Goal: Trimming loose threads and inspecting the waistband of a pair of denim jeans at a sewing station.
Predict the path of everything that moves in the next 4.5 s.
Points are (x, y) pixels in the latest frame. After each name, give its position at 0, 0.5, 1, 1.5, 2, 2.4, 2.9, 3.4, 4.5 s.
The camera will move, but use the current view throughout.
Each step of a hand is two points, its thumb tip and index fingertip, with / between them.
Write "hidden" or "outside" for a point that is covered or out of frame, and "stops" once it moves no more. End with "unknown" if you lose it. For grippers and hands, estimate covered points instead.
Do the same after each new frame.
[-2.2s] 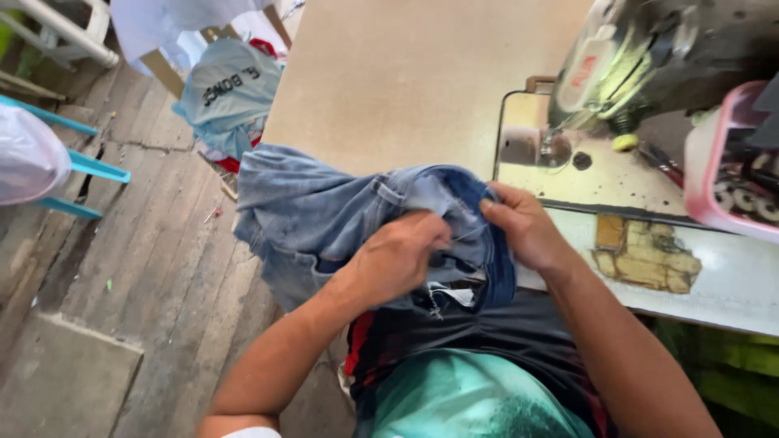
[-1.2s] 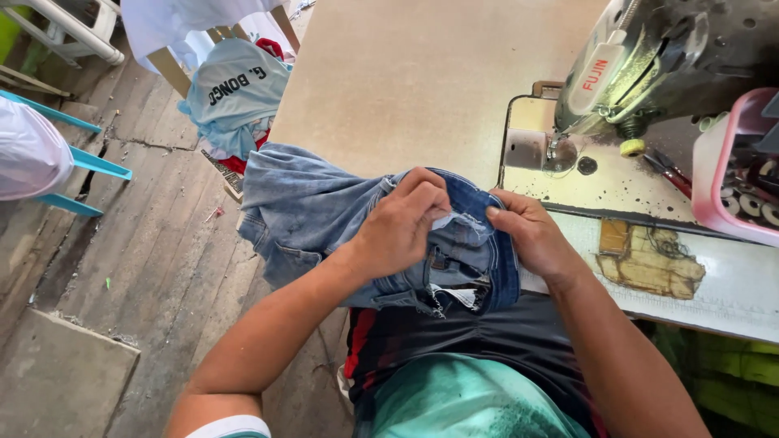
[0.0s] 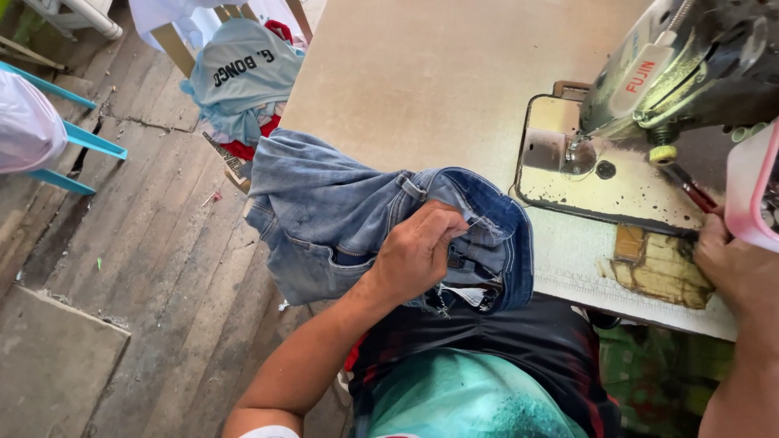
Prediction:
blue denim jeans: (371, 223) (371, 226) (373, 223) (375, 223) (376, 223) (378, 224) (383, 225) (382, 226) (360, 235)
dark red thread snips: (691, 190) (660, 201) (503, 186) (500, 191) (525, 174) (527, 178) (535, 178) (553, 198) (504, 241)
left hand: (451, 224)/(461, 227) (453, 225)/(465, 230) (458, 226)/(467, 233) (461, 227)/(467, 236) (475, 212)/(480, 205) (483, 220)/(496, 215) (480, 216)/(487, 219) (490, 222)/(502, 211) (460, 229)/(445, 208)
right hand: (714, 219)/(730, 222) (685, 203)/(677, 201) (479, 210)/(489, 169) (483, 198)/(482, 201) (492, 188)/(489, 195) (490, 189)/(490, 199) (498, 181)/(495, 194) (509, 206)/(505, 194) (482, 251)/(467, 256)

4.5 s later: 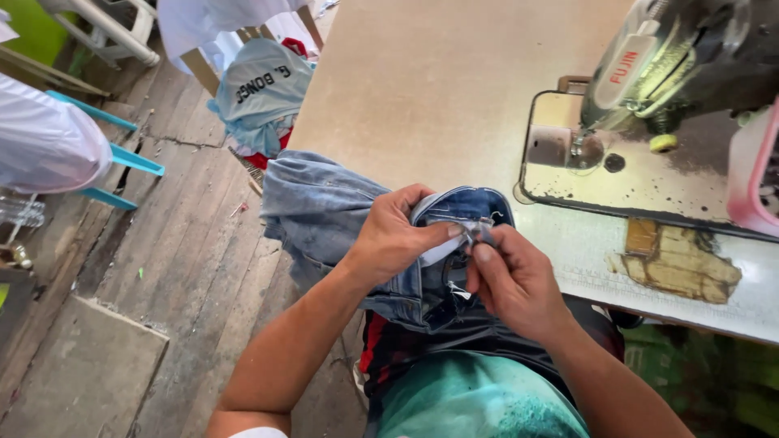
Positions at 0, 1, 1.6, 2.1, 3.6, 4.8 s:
dark red thread snips: (482, 235) (490, 233) (489, 219) (484, 220) (476, 208) (471, 222)
left hand: (462, 229)/(447, 209) (468, 232)/(466, 227) (464, 221)/(456, 222) (466, 219)/(453, 227) (455, 213)/(451, 219) (457, 224)/(453, 224)
right hand: (484, 250)/(470, 256) (491, 240)/(475, 255) (488, 226)/(473, 235) (484, 225)/(467, 233) (479, 214)/(465, 220) (470, 226)/(457, 231)

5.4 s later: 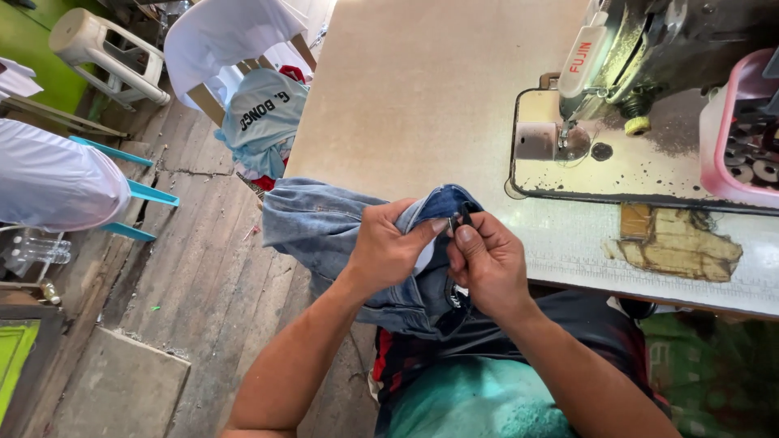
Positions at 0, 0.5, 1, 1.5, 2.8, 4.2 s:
blue denim jeans: (363, 251) (363, 249) (361, 250) (364, 247) (357, 251) (388, 246)
dark red thread snips: (458, 223) (455, 217) (456, 210) (460, 214) (455, 220) (479, 161)
left hand: (444, 218)/(439, 221) (441, 218)/(436, 216) (432, 219)/(430, 218) (438, 211)/(434, 215) (428, 196)/(432, 189) (426, 166)/(428, 150)
right hand: (461, 221)/(451, 229) (456, 223)/(446, 229) (458, 218)/(448, 227) (460, 223)/(447, 229) (459, 228)/(452, 233) (460, 177)/(486, 187)

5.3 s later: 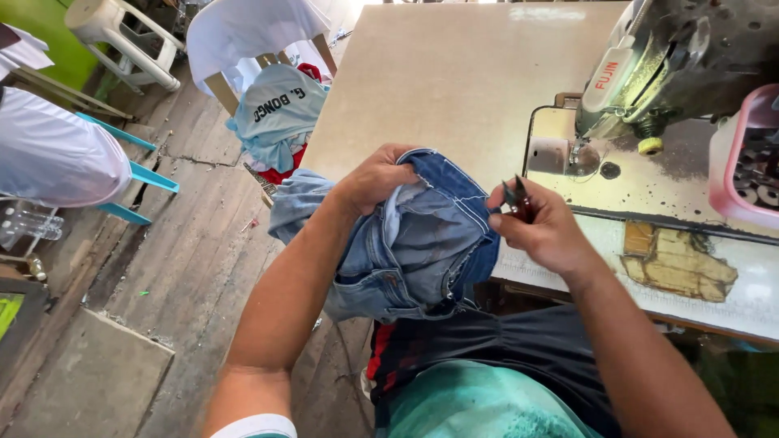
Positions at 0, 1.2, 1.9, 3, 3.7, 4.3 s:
blue denim jeans: (389, 241) (387, 244) (377, 222) (405, 232) (389, 232) (394, 240)
dark red thread snips: (519, 201) (451, 217) (525, 238) (603, 271) (498, 190) (506, 209)
left hand: (423, 178)/(436, 167) (435, 171)/(441, 171) (388, 132)/(393, 127) (439, 147)/(437, 151) (436, 163)/(440, 147) (454, 172)/(460, 160)
right hand: (491, 227)/(489, 208) (453, 217)/(443, 203) (493, 238)/(494, 262) (568, 278)/(569, 277) (472, 202)/(484, 186) (466, 211)/(489, 186)

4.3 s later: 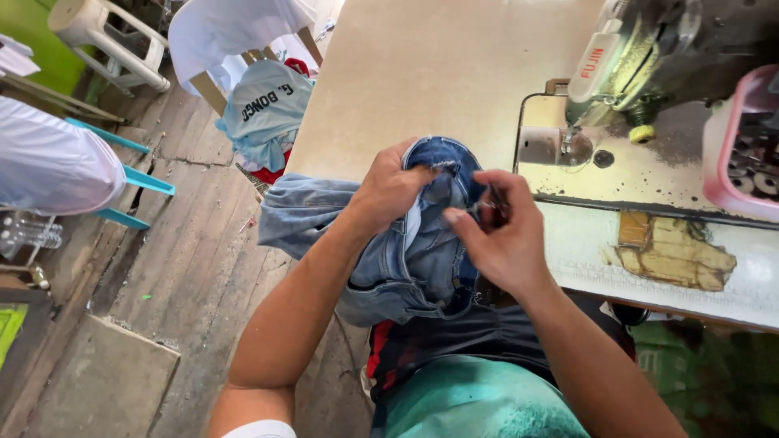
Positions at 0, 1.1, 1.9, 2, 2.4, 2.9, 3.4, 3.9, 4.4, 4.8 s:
blue denim jeans: (383, 241) (376, 248) (377, 252) (377, 251) (376, 252) (378, 252) (376, 255) (382, 253) stops
dark red thread snips: (497, 204) (460, 219) (460, 224) (466, 225) (460, 226) (462, 223) (486, 204) (480, 244) (498, 227) (549, 208)
left hand: (442, 168)/(448, 155) (444, 190)/(441, 190) (444, 206)/(445, 203) (441, 207)/(441, 204) (443, 211)/(441, 206) (446, 212)/(445, 204) (454, 223)/(454, 211) (440, 199)/(439, 193) (440, 209)/(440, 205) (442, 212)/(440, 207)
right hand: (455, 209)/(478, 181) (459, 227)/(444, 235) (465, 233)/(452, 250) (466, 234)/(453, 250) (463, 234)/(452, 251) (465, 233)/(453, 250) (483, 213)/(469, 229) (453, 250)/(451, 220) (456, 221)/(460, 213) (496, 209)/(498, 210)

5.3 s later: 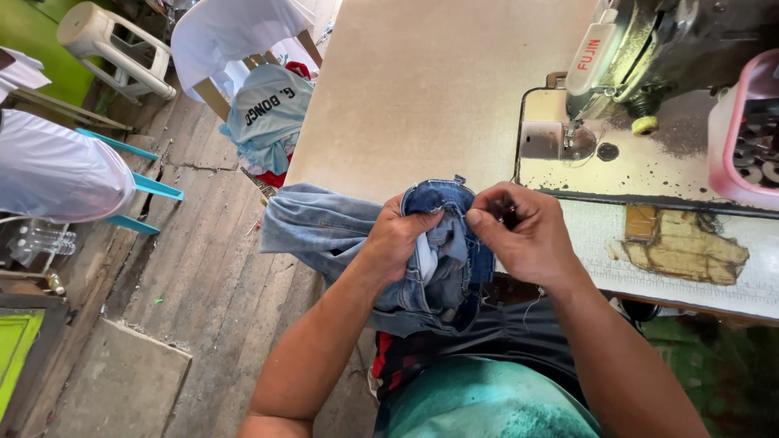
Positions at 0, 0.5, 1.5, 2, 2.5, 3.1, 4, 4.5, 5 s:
dark red thread snips: (505, 211) (494, 222) (463, 242) (469, 240) (471, 236) (471, 237) (525, 208) (605, 257) hidden
left hand: (447, 209)/(445, 206) (446, 205)/(444, 200) (454, 220)/(445, 203) (456, 220)/(451, 202) (456, 220)/(449, 200) (458, 217)/(451, 199) (464, 219)/(456, 204) (394, 177)/(393, 174) (360, 131)/(369, 145)
right hand: (475, 213)/(476, 219) (463, 227)/(468, 208) (461, 251)/(449, 259) (467, 247)/(455, 257) (468, 243)/(457, 253) (466, 244)/(457, 254) (501, 213)/(491, 221) (573, 267)/(578, 286) outside

